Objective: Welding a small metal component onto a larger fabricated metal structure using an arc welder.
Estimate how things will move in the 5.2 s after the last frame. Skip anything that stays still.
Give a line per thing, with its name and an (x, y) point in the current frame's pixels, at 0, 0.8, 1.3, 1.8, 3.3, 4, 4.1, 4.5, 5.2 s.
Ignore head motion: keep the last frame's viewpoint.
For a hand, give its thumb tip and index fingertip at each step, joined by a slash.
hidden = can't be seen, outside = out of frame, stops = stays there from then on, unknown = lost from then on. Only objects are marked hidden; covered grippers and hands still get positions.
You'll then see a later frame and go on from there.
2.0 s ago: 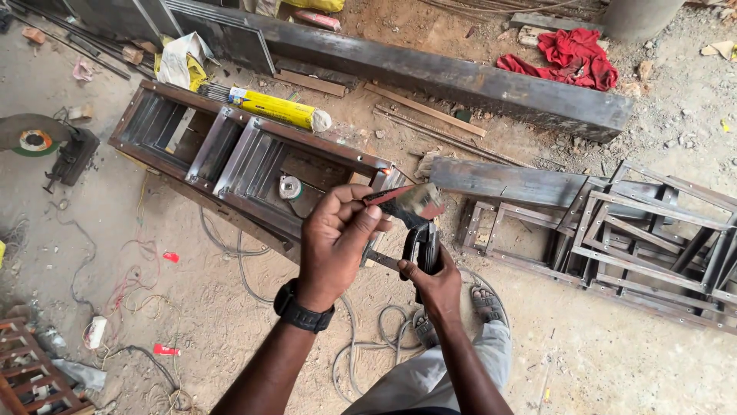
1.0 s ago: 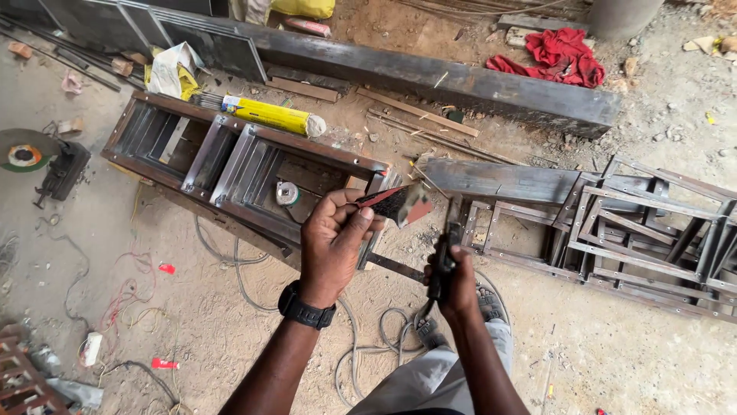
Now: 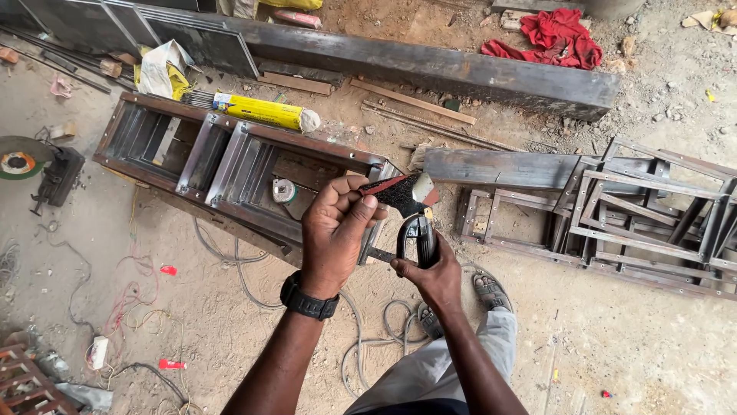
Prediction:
right hand: (392, 266)/(431, 233) (397, 263)/(424, 241) (399, 263)/(422, 241) (400, 263)/(422, 240) (402, 263)/(424, 241) stops

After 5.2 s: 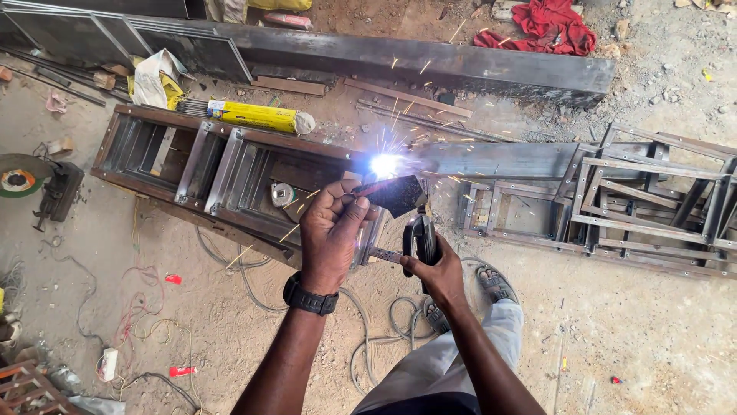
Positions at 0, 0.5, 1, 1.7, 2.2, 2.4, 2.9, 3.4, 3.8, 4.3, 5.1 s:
dark welding glass with red edge: (393, 195) (391, 195) (391, 197) (307, 188) (272, 366) outside outside outside outside outside (239, 404)
black electrode holder: (421, 235) (421, 234) (422, 235) (445, 246) (499, 337) (517, 364) (519, 401) outside outside (503, 406) (424, 315)
left hand: (363, 200)/(360, 183) (362, 201)/(358, 183) (361, 202)/(357, 187) (286, 210)/(278, 205) (255, 390)/(250, 385) outside outside outside outside outside outside
right hand: (404, 258)/(420, 238) (404, 258)/(419, 243) (404, 259)/(418, 246) (423, 276)/(448, 245) (485, 385)/(508, 341) outside/(525, 367) outside/(528, 401) outside outside outside/(512, 407) (420, 371)/(436, 313)

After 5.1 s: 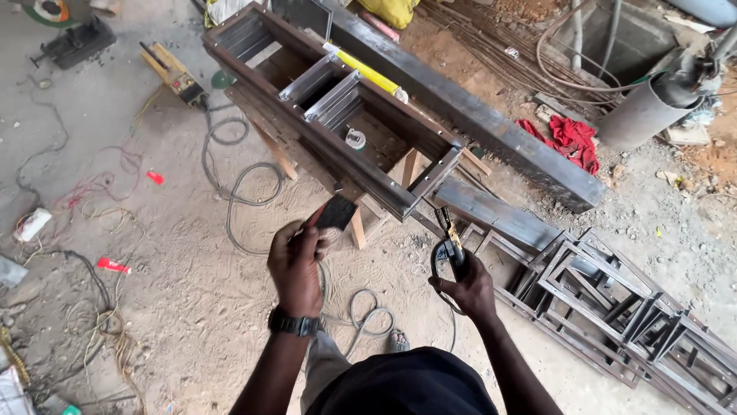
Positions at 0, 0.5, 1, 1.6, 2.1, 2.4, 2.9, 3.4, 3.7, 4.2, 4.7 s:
dark welding glass with red edge: (334, 214) (374, 188) (440, 210) stops
left hand: (309, 233)/(303, 224) (348, 204)/(341, 195) (410, 214)/(406, 204) stops
right hand: (431, 283)/(457, 252) (424, 275)/(457, 241) (427, 272)/(447, 244) (422, 272)/(450, 239) (425, 274)/(449, 242) (426, 273)/(451, 241) stops

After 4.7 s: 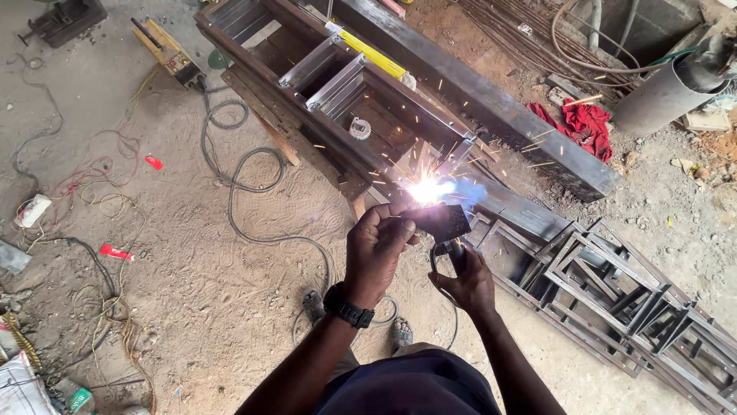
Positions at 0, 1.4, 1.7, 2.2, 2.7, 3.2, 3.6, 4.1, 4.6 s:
dark welding glass with red edge: (440, 221) (442, 222) (422, 200) (405, 164) (443, 185) (462, 255) (457, 251) (451, 248) (442, 201)
black electrode holder: (453, 254) (448, 256) (459, 245) (432, 268) (420, 264) (413, 275) (410, 275) (412, 273) (421, 265)
left hand: (409, 224)/(407, 208) (413, 222)/(411, 209) (395, 206)/(393, 189) (378, 165)/(376, 155) (414, 183)/(415, 172) (439, 236)/(446, 221) (435, 233)/(442, 220) (431, 230)/(436, 217) (416, 201)/(418, 190)
right hand: (430, 277)/(459, 242) (426, 276)/(458, 245) (431, 272)/(463, 250) (419, 278)/(427, 268) (407, 272)/(421, 266) (406, 274)/(416, 265) (405, 275)/(416, 266) (406, 274)/(415, 264) (407, 275)/(424, 269)

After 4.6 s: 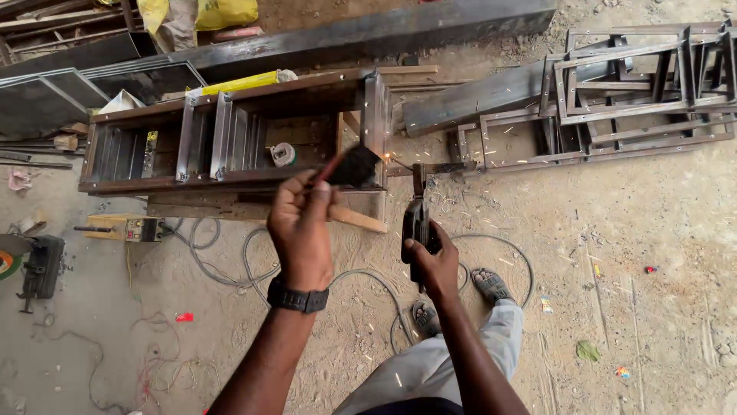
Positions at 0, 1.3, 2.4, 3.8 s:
dark welding glass with red edge: (351, 167) (397, 195) (396, 197) (408, 202)
left hand: (330, 189)/(325, 178) (365, 200)/(363, 184) (363, 203)/(360, 189) (372, 204)/(370, 188)
right hand: (410, 243)/(426, 223) (408, 246)/(418, 226) (410, 246)/(419, 227) (391, 255)/(428, 226)

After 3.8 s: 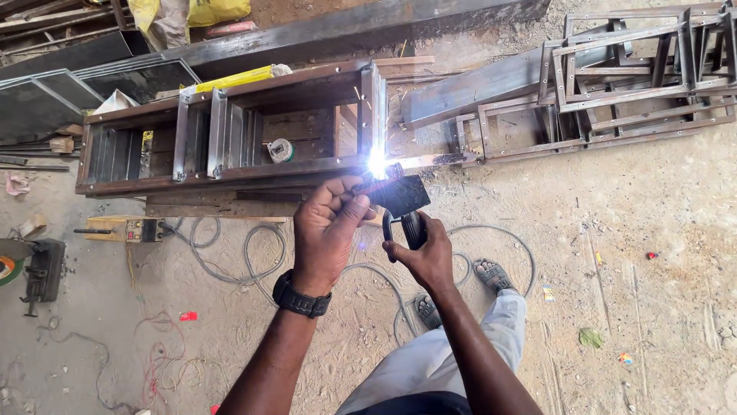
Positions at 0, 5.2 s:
left hand: (361, 198)/(358, 182) (18, 109)/(20, 110)

